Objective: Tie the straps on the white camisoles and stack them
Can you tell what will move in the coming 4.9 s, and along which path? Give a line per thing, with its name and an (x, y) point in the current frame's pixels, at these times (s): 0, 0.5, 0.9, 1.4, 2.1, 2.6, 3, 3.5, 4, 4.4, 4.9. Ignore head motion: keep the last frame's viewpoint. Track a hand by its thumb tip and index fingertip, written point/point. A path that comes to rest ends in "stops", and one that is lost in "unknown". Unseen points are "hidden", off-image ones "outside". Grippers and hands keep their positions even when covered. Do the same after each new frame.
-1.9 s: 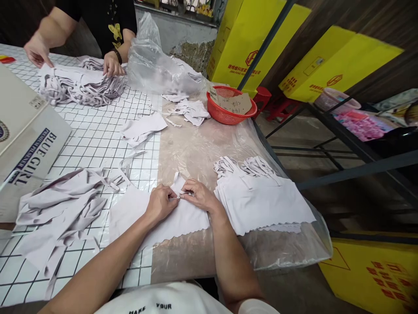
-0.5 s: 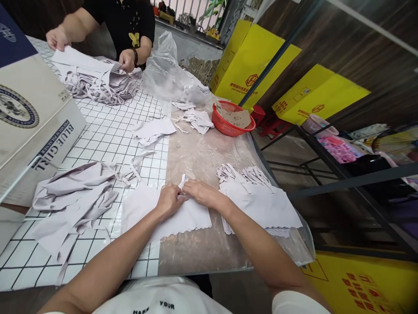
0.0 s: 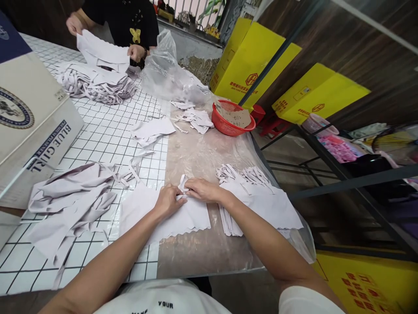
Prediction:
white camisole with scalloped hem: (167, 219) (167, 219) (167, 219) (168, 217) (168, 217) (168, 217) (169, 217) (165, 216) (164, 220) (157, 216) (157, 220)
left hand: (183, 199)/(183, 197) (184, 198)/(184, 199) (185, 200)/(184, 200) (188, 195)/(181, 202) (186, 191)/(186, 196) (187, 193)/(185, 200) (187, 194)/(185, 198) (187, 196)/(190, 183) (166, 198)/(171, 191) (145, 205)/(149, 193) (143, 204)/(148, 189)
right hand: (187, 192)/(187, 193) (186, 195)/(186, 196) (187, 193)/(188, 194) (183, 166)/(185, 160) (180, 185)/(186, 191) (186, 181)/(188, 178) (191, 163)/(191, 160) (187, 178)/(185, 167) (172, 177)/(170, 176) (126, 183)/(130, 188) (153, 196)/(154, 200)

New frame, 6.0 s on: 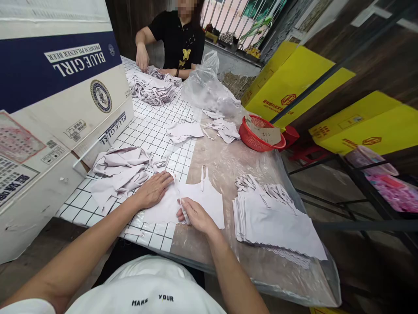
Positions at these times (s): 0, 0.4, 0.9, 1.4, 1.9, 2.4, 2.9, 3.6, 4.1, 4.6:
left hand: (166, 188)/(174, 179) (166, 187)/(175, 176) (170, 182)/(178, 178) (173, 170)/(180, 169) (167, 160)/(172, 160) (162, 161)/(165, 160) (171, 191)/(170, 187) (172, 190)/(171, 191) stops
right hand: (179, 199)/(178, 209) (173, 191)/(170, 197) (180, 195)/(177, 200) (170, 179)/(170, 186) (184, 192)/(178, 195) (181, 188)/(181, 190) (181, 175)/(182, 178) (175, 184)/(174, 183) (176, 186)/(174, 187) (177, 185)/(178, 190)

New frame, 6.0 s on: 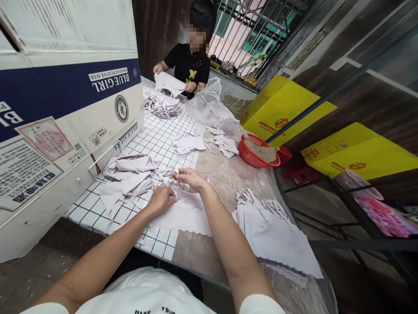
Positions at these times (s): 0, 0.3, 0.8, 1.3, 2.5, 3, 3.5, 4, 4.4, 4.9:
white camisole with scalloped hem: (183, 212) (178, 210) (175, 214) (231, 200) (281, 242) (274, 242) (275, 242) (264, 236) (277, 238) (277, 238)
left hand: (176, 198)/(175, 199) (160, 196)/(158, 191) unknown
right hand: (175, 178)/(171, 178) (201, 184)/(201, 185) (216, 229)/(219, 232) (287, 204)/(296, 204) (324, 259)/(325, 259) (322, 268)/(316, 263) (307, 243)/(306, 235) (299, 242)/(296, 233) (209, 229)/(208, 214) (142, 178)/(140, 178)

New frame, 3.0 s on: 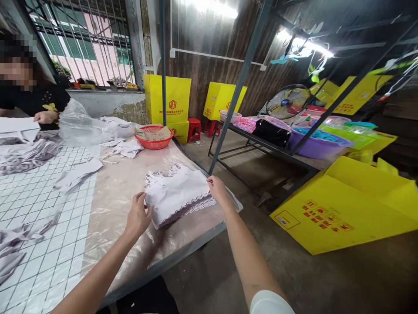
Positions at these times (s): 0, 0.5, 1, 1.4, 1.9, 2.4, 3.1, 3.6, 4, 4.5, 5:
white camisole with scalloped hem: (178, 192) (178, 192) (176, 194) (188, 189) stops
white camisole with scalloped hem: hidden hidden hidden hidden outside (56, 237) (81, 228) (63, 233) (49, 228) (57, 218) (70, 226)
left hand: (152, 203)/(149, 193) (171, 195)/(173, 184) (177, 193)/(177, 184) (78, 233)/(86, 221) outside outside (72, 221)/(72, 222) (29, 211)/(21, 220) outside outside (37, 263)/(43, 265)
right hand: (210, 182)/(206, 182) (193, 175)/(192, 170) (192, 178)/(191, 174) (107, 234)/(100, 223) outside (86, 197)/(85, 197) (109, 201)/(108, 204) (104, 209)/(102, 209) (102, 197)/(103, 196) (121, 201)/(117, 204) (114, 207)/(110, 206)

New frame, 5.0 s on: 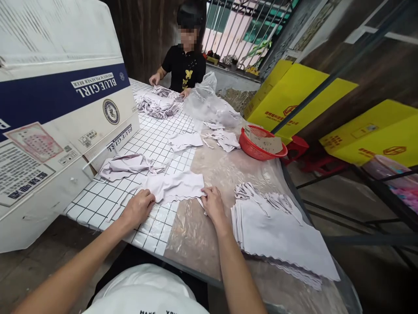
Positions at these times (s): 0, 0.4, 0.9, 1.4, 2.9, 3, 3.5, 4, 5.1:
white camisole with scalloped hem: (174, 187) (170, 202) (167, 207) (168, 207) (202, 158) (192, 185) (188, 218) (188, 217) (178, 213)
left hand: (153, 200)/(154, 204) (133, 219)/(134, 224) (135, 229)/(138, 233) (137, 225)/(132, 228) (177, 152)/(174, 152) (166, 173)/(164, 174) (162, 211)/(166, 203) (169, 206)/(174, 193) (179, 200)/(186, 191)
right hand: (204, 195)/(201, 191) (213, 215)/(211, 214) (204, 221)/(203, 218) (207, 222)/(207, 219) (241, 176)/(232, 174) (229, 197)/(220, 197) (208, 230)/(207, 214) (200, 195)/(198, 192) (180, 180)/(185, 186)

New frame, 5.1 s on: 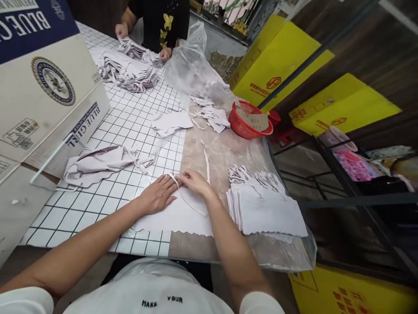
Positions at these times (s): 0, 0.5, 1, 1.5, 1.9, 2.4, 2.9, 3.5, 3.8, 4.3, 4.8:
white camisole with scalloped hem: (178, 211) (180, 210) (181, 214) (180, 212) (180, 209) (185, 210) (190, 210) (186, 211) (185, 210) (189, 214) (190, 213)
left hand: (176, 196)/(183, 184) (176, 196)/(183, 186) (173, 195)/(182, 185) (173, 196)/(177, 190) (177, 196)/(183, 185) (181, 184)/(181, 179) (184, 178)/(179, 183) (173, 182)/(169, 184) (176, 179)/(172, 180) (187, 178)/(178, 179) (189, 171)/(176, 171)
right hand: (176, 174)/(182, 180) (171, 174)/(174, 178) (184, 199)/(188, 207) (168, 180)/(173, 186) (194, 215)/(187, 225) (185, 170)/(181, 172) (183, 176)/(182, 179) (180, 174)/(180, 177) (177, 183)/(179, 182) (177, 184)/(180, 186) (182, 184)/(178, 186)

